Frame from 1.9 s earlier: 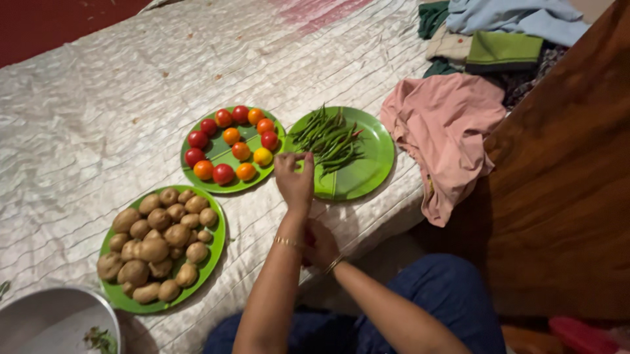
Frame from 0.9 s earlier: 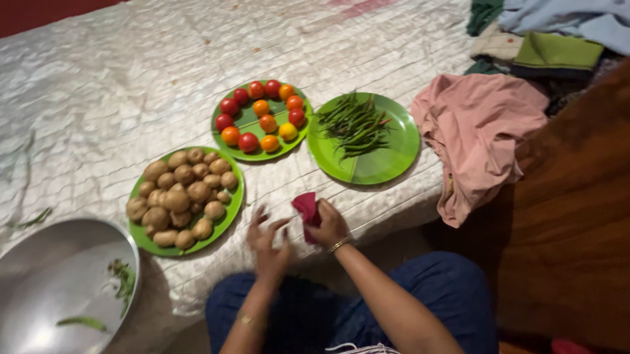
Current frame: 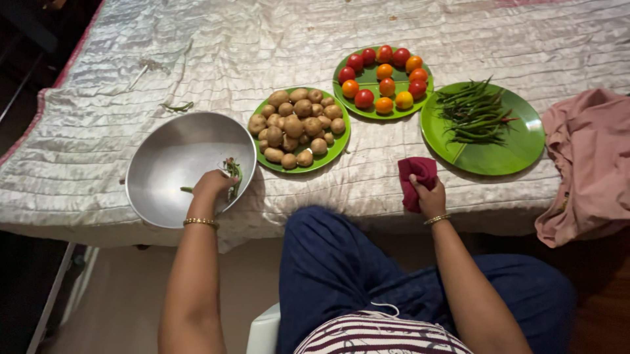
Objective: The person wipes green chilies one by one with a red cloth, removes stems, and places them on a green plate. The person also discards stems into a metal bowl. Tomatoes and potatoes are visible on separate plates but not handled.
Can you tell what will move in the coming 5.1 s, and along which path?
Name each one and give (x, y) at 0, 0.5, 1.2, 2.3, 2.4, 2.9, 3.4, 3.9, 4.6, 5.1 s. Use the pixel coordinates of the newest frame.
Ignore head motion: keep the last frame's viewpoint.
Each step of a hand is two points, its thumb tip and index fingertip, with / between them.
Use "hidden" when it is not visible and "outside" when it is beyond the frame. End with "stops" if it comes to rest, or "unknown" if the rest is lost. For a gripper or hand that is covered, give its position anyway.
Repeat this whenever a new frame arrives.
red cloth: (415, 177) (410, 177) (409, 176) (417, 175) (426, 174) (395, 174) (387, 182) stops
curved green chili: hidden hidden hidden (400, 182) (398, 176) (386, 180) hidden hidden hidden (373, 172)
left hand: (238, 180)/(228, 183) (226, 180)/(219, 182) (320, 149)/(323, 144) (388, 186)/(388, 187) (386, 187)/(386, 187) (383, 188)/(383, 184) (374, 177)/(375, 177) (375, 178)/(372, 184) (370, 174)/(374, 182) (361, 166)/(364, 171)
right hand: (409, 172)/(415, 167) (405, 174)/(409, 169) (404, 173)/(407, 169) (414, 171)/(417, 170) (421, 167)/(423, 169) (391, 175)/(396, 170) (377, 186)/(385, 175) stops

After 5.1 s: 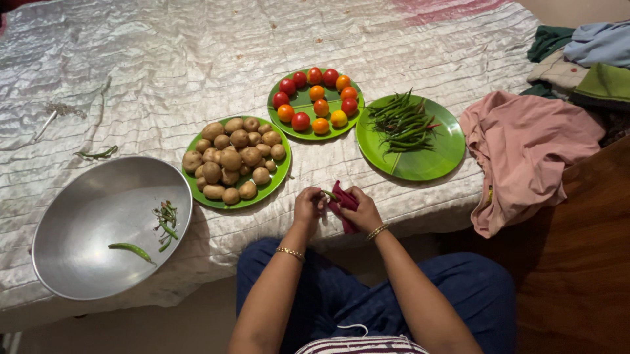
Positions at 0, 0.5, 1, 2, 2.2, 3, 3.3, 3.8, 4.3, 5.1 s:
red cloth: (345, 204) (344, 202) (343, 198) (349, 204) (349, 202) (348, 200) (351, 196) (352, 197) (363, 194) (350, 200)
curved green chili: (330, 195) (317, 183) (338, 201) hidden hidden (334, 200) (338, 196) (337, 194) (324, 188) (340, 201)
left hand: (317, 190)/(321, 195) (296, 187)/(298, 189) (328, 199)/(330, 202) (335, 202)/(336, 204) (336, 201)/(337, 201) (313, 190)/(315, 192) (323, 194)/(320, 185) (330, 196)/(329, 194) (311, 189)/(315, 190) (340, 208)/(335, 209)
right hand: (339, 207)/(344, 196) (343, 206)/(347, 196) (335, 211)/(342, 191) (342, 202)/(346, 195) (344, 203)/(347, 192) (347, 201)/(349, 189) (350, 198)/(353, 186) (348, 199)/(350, 189) (363, 192)/(365, 183) (344, 202)/(346, 196)

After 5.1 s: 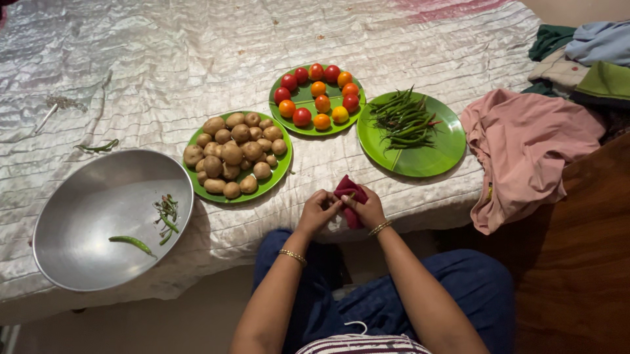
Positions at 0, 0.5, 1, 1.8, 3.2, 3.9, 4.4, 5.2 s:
red cloth: (350, 197) (367, 188) (345, 197) (374, 191) (366, 190) (346, 194) (348, 197) (352, 195)
curved green chili: (341, 198) (351, 190) (345, 197) (344, 186) (345, 186) (348, 196) (341, 192) (339, 194)
left hand: (340, 204)/(336, 205) (339, 201)/(335, 201) (336, 200)/(337, 199) (334, 200)/(335, 199) (331, 197)/(332, 196) (338, 202)/(337, 199) (336, 197)/(338, 196) (334, 193)/(331, 192)
right hand: (344, 199)/(347, 192) (369, 181)/(366, 180) (339, 205)/(345, 189) (375, 182)/(372, 182) (366, 185)/(365, 182) (341, 199)/(346, 192) (343, 199)/(347, 190) (348, 200)/(350, 189)

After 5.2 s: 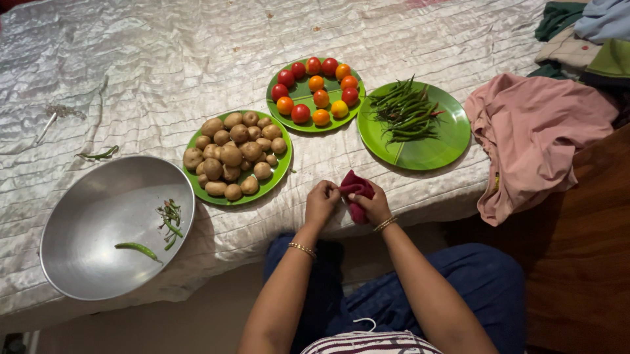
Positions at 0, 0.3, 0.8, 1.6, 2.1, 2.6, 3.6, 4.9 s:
red cloth: (355, 192) (359, 189) (367, 185) (353, 191) (371, 183) (352, 187) (369, 180) (355, 183)
curved green chili: (342, 191) (341, 192) (349, 189) (350, 185) (352, 189) (351, 184) (349, 187) (345, 173)
right hand: (352, 196)/(353, 185) (356, 192)/(356, 184) (368, 184)/(367, 178) (348, 194)/(349, 184) (370, 183)/(371, 179) (346, 193)/(350, 179) (368, 180)/(368, 174) (348, 189)/(352, 180)

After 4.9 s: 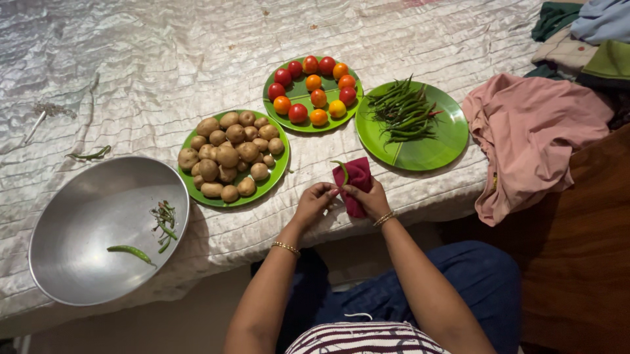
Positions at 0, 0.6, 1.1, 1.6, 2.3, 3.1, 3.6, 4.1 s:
red cloth: (353, 182) (352, 183) (359, 181) (363, 180) (356, 182) (369, 178) (374, 176) (346, 184)
curved green chili: (344, 172) (343, 178) (347, 191) (330, 171) (349, 190) (351, 188) (339, 176) (328, 181)
left hand: (335, 191)/(337, 190) (340, 197)/(340, 197) (336, 198)/(337, 198) (317, 187)/(319, 186) (338, 201)/(339, 200) (330, 197)/(333, 195) (323, 191)/(322, 190) (341, 197)/(344, 194)
right hand: (347, 189)/(350, 179) (345, 191)/(349, 179) (353, 184)/(357, 176) (358, 179)/(363, 171) (351, 186)/(354, 178) (366, 177)/(370, 170) (370, 172)/(373, 167) (339, 192)/(342, 177)

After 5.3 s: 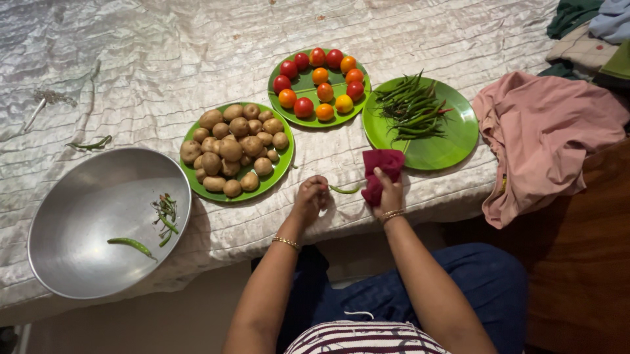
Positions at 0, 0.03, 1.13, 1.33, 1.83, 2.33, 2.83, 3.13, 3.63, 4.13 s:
red cloth: (381, 173) (382, 173) (369, 175) (377, 173) (340, 188) (343, 196) (358, 202) (389, 194) (470, 157) (472, 151)
curved green chili: (345, 191) (344, 188) (352, 187) (351, 189) (349, 192) (347, 195) (345, 198) (365, 190) (461, 127) (445, 80)
left hand: (325, 186)/(326, 186) (323, 185)/(323, 185) (336, 195)/(338, 194) (330, 194)/(331, 192) (332, 190)/(334, 190) (331, 191)/(333, 193) (338, 196)/(337, 197) (346, 189)/(346, 190) (441, 113)/(436, 110) (435, 70)/(429, 71)
right hand: (374, 170)/(379, 165) (375, 169)/(379, 166) (364, 175)/(373, 163) (373, 172)/(379, 163) (341, 200)/(340, 170) (338, 205)/(342, 187) (356, 213)/(361, 201) (387, 204)/(391, 192) (465, 150)/(473, 143) (470, 143)/(474, 139)

